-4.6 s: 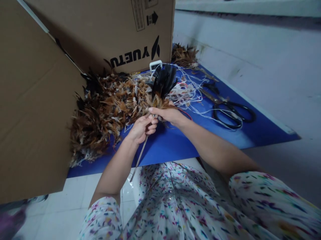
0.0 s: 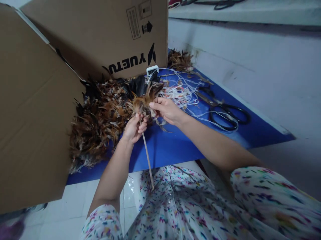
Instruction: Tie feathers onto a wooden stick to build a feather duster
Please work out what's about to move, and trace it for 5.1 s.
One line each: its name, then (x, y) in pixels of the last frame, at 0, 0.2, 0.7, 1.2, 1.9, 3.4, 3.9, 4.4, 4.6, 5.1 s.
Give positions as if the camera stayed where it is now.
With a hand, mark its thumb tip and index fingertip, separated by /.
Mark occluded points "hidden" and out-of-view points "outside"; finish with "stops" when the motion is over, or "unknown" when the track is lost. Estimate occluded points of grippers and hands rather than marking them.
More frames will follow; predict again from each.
wooden stick with black and brown feathers: (140, 112) (141, 111) (143, 110) (144, 110) (144, 112) (155, 115) (155, 116) (153, 117) (147, 115) (134, 111)
small brown feather tuft: (151, 105) (151, 104) (148, 108) (148, 109) (147, 111) hidden hidden hidden hidden hidden
left hand: (141, 112)/(143, 117) (140, 113)/(144, 118) (141, 114)/(146, 119) (144, 114)/(146, 124) (145, 116)/(148, 121) (155, 123)/(155, 130) (156, 120)/(158, 127) (158, 122)/(155, 129) (150, 116)/(151, 123) (131, 112)/(135, 117)
right hand: (147, 105)/(153, 108) (149, 104)/(153, 108) (147, 110)/(149, 110) (146, 111)/(150, 111) (145, 113)/(148, 112) unknown

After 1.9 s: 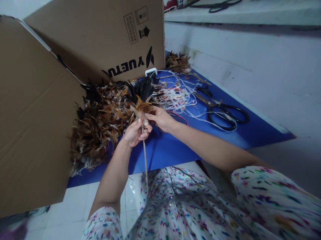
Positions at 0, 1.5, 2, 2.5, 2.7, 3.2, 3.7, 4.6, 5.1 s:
wooden stick with black and brown feathers: (142, 114) (153, 117) (153, 118) (151, 119) (146, 117) (133, 114) (111, 112) (121, 112) (136, 115)
brown feather tuft with white base: hidden hidden hidden hidden hidden hidden (149, 118) (157, 110) (154, 111)
left hand: (143, 118)/(147, 123) (153, 126)/(154, 132) (154, 122)/(157, 129) (156, 124)/(154, 130) (148, 118)/(149, 125) (130, 114)/(134, 120) (109, 112)/(113, 115) (120, 111)/(124, 115) (136, 113)/(140, 119)

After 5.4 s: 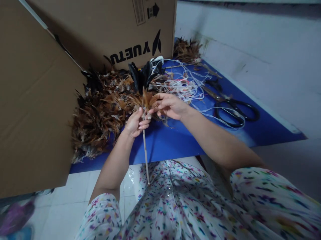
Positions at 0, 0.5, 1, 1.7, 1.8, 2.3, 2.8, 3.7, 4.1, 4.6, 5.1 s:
wooden stick with black and brown feathers: (143, 108) (142, 110) (136, 105) (142, 106) (143, 106) (147, 107) (147, 110) (139, 107) stops
brown feather tuft with white base: (154, 104) (157, 140) (154, 141) (152, 103) (153, 102) (153, 102) (152, 105) hidden hidden hidden hidden
left hand: (144, 107)/(147, 113) (144, 106)/(147, 113) (137, 103)/(141, 109) (141, 105)/(147, 112) (143, 105)/(150, 114) (148, 107)/(151, 114) (151, 109)/(152, 115) (143, 104)/(143, 112) stops
right hand: (158, 109)/(153, 101) (148, 115)/(148, 112) (160, 134)/(159, 138) (150, 111)/(153, 111) (150, 110)/(153, 111) (148, 110)/(152, 110) (148, 112)/(152, 110) (170, 119)/(167, 117) (184, 118)/(177, 121) (162, 110)/(160, 108) (171, 101)/(168, 101)

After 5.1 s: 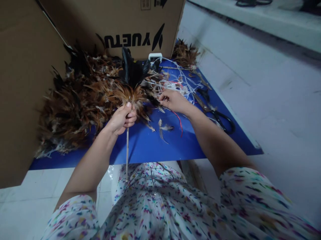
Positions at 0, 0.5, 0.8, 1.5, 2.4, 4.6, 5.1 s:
wooden stick with black and brown feathers: (130, 103) (131, 103) (130, 102) (131, 103) (134, 107) (156, 92) (151, 110)
piece of white string: hidden hidden (166, 82) (202, 44) (147, 111) (147, 115) (148, 119)
left hand: (134, 102)/(133, 110) (135, 103)/(134, 111) (135, 103)/(133, 110) (135, 103)/(133, 110) (137, 104)/(137, 112) (144, 110)/(142, 113) (141, 121)/(142, 122)
right hand: (162, 102)/(160, 102) (177, 90)/(174, 87) (166, 83)/(167, 82) (212, 22)/(212, 31) (151, 104)/(146, 106) (151, 110)/(149, 117) (160, 123)/(155, 123)

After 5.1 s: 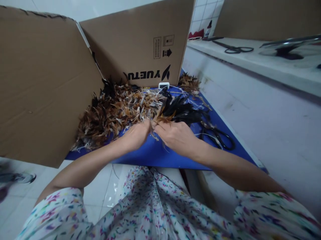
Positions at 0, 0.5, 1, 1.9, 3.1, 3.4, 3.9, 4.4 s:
wooden stick with black and brown feathers: (155, 121) (160, 138) (150, 116) (154, 121) (153, 128) stops
piece of white string: (152, 128) (156, 137) (147, 124) (153, 125) (153, 129) stops
left hand: (148, 129)/(149, 131) (151, 140)/(151, 139) (151, 120)/(145, 128) (153, 122)/(151, 129) (154, 130)/(151, 131) stops
right hand: (160, 130)/(157, 131) (155, 132)/(159, 132) (150, 121)/(148, 121) (154, 121)/(158, 124) (155, 129)/(156, 133) (157, 129)/(156, 132) (153, 127)/(153, 131) (156, 128)/(153, 130)

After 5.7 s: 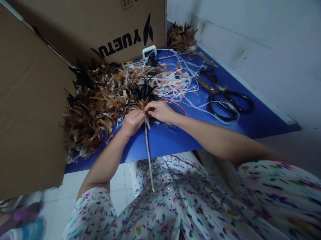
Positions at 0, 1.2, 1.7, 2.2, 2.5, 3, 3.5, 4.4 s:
left hand: (146, 117)/(145, 120) (145, 118)/(148, 118) (145, 119)/(147, 119) (145, 123)/(147, 122) (144, 123)/(147, 122) (143, 124)/(147, 124) (139, 125)/(143, 125) (144, 115)/(140, 115)
right hand: (149, 113)/(145, 113) (150, 113)/(146, 114) (150, 112)/(150, 113) (154, 111)/(149, 114) (154, 111)/(151, 113) (154, 111)/(152, 113) (151, 112)/(149, 113) (151, 115)/(148, 115)

